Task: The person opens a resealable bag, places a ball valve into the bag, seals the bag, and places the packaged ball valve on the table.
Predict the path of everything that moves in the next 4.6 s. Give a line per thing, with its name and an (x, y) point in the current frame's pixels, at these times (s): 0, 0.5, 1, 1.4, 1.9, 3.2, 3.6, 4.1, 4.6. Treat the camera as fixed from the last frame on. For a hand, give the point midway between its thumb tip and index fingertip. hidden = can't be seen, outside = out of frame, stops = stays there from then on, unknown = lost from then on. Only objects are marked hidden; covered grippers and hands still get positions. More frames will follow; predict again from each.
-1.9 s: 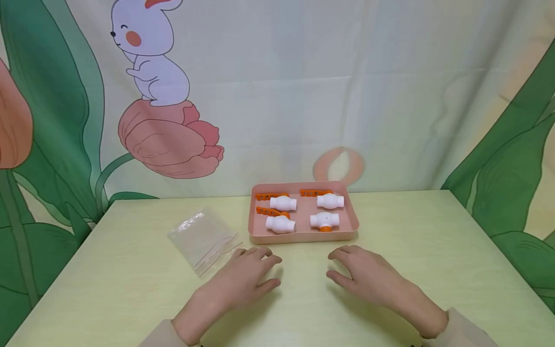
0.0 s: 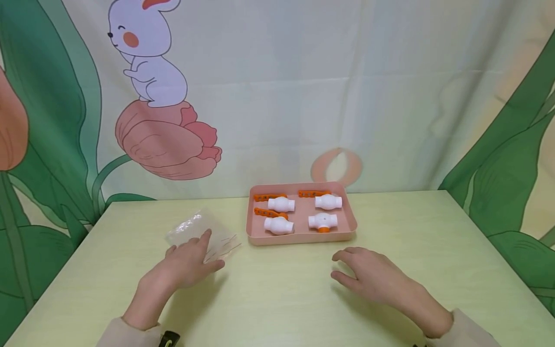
clear resealable plastic bag: (202, 241) (202, 241) (203, 242) (202, 244) (203, 247) (208, 253) (213, 254) (224, 258) (236, 261)
left hand: (218, 238) (219, 242) (219, 247) (222, 250) (217, 253) (226, 251) (229, 251) (236, 251) (248, 250)

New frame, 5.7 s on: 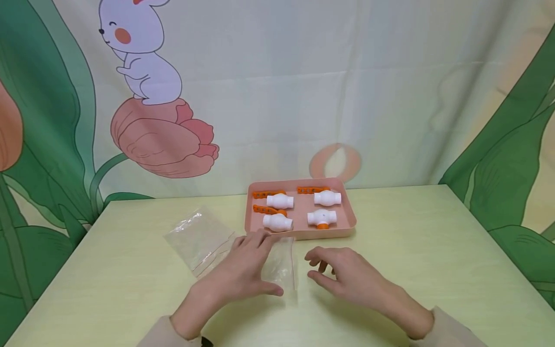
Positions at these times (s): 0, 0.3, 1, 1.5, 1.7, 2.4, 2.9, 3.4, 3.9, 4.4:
clear resealable plastic bag: (268, 264) (272, 265) (279, 267) (282, 268) (282, 268) (284, 265) (284, 265) stops
left hand: (277, 254) (282, 255) (287, 258) (290, 258) (291, 256) (284, 254) stops

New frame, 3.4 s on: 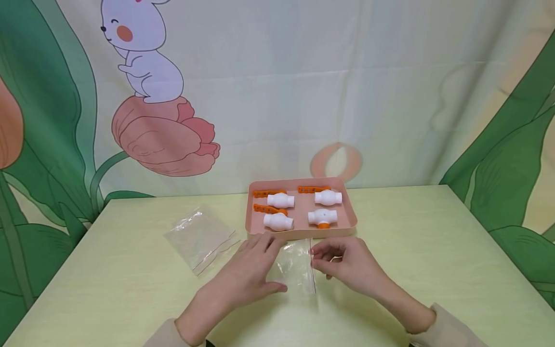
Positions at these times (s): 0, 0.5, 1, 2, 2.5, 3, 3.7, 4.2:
left hand: (280, 256) (281, 256) (284, 254) (274, 251) (276, 250) (267, 250) (281, 248) (281, 247)

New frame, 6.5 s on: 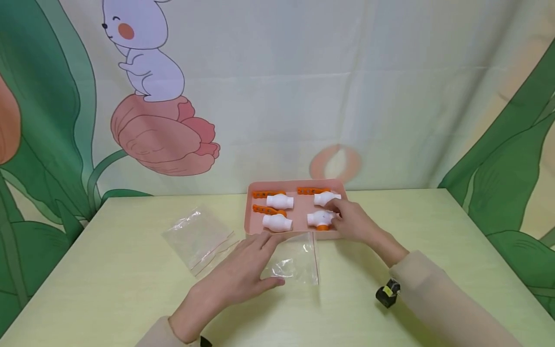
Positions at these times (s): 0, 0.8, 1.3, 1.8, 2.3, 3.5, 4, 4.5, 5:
clear resealable plastic bag: (288, 259) (286, 259) (285, 259) (283, 258) (279, 253) (274, 245) (277, 244) (279, 246) (282, 248)
white ball valve with orange handle: (322, 220) (321, 220) (318, 213) (328, 209) (334, 208) (327, 221) (321, 228) (316, 232) (311, 236)
left hand: (282, 248) (280, 248) (278, 248) (276, 246) (271, 243) (266, 239) (269, 240) (271, 240) (276, 241)
right hand: (317, 209) (317, 212) (316, 205) (324, 199) (331, 199) (326, 209) (320, 216) (317, 219) (312, 224)

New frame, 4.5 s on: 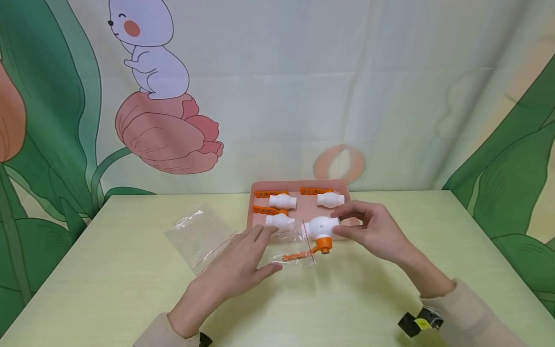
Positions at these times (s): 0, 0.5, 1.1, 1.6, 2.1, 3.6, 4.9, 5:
clear resealable plastic bag: (282, 246) (285, 247) (290, 247) (293, 246) stops
white ball valve with orange handle: (321, 231) (316, 235) (308, 238) (305, 240) (304, 241) (299, 243) (295, 238) (294, 238)
left hand: (274, 240) (279, 241) (283, 240) (286, 240) (290, 241) (290, 237) (289, 231) (290, 231)
right hand: (320, 219) (316, 224) (310, 225) (308, 227) (306, 226) stops

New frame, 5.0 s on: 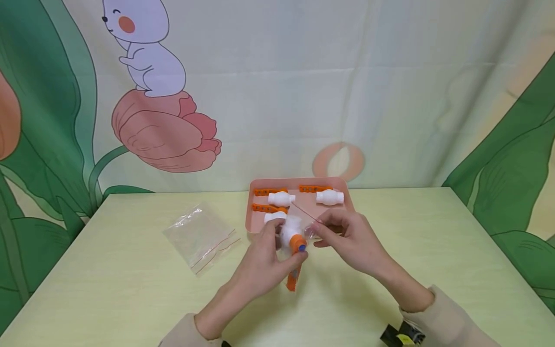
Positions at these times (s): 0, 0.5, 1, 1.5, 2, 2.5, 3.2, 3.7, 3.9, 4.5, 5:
clear resealable plastic bag: (295, 244) (304, 248) (311, 251) (310, 253) (304, 255) (305, 256) (307, 257) (308, 257) (310, 258) (308, 263) (308, 265)
white ball valve with orange handle: (293, 236) (299, 241) (306, 249) (306, 251) (298, 251) (299, 253) (301, 256) (303, 256) (306, 256) (304, 261) (303, 264)
left hand: (288, 229) (287, 223) (278, 224) (280, 228) (277, 228) (280, 229) (281, 234) (284, 234) (288, 234) (287, 239) (288, 243)
right hand: (302, 223) (305, 224) (310, 223) (313, 222) (314, 230) (313, 232) (307, 234) (307, 234) (307, 234) (306, 237) (301, 241)

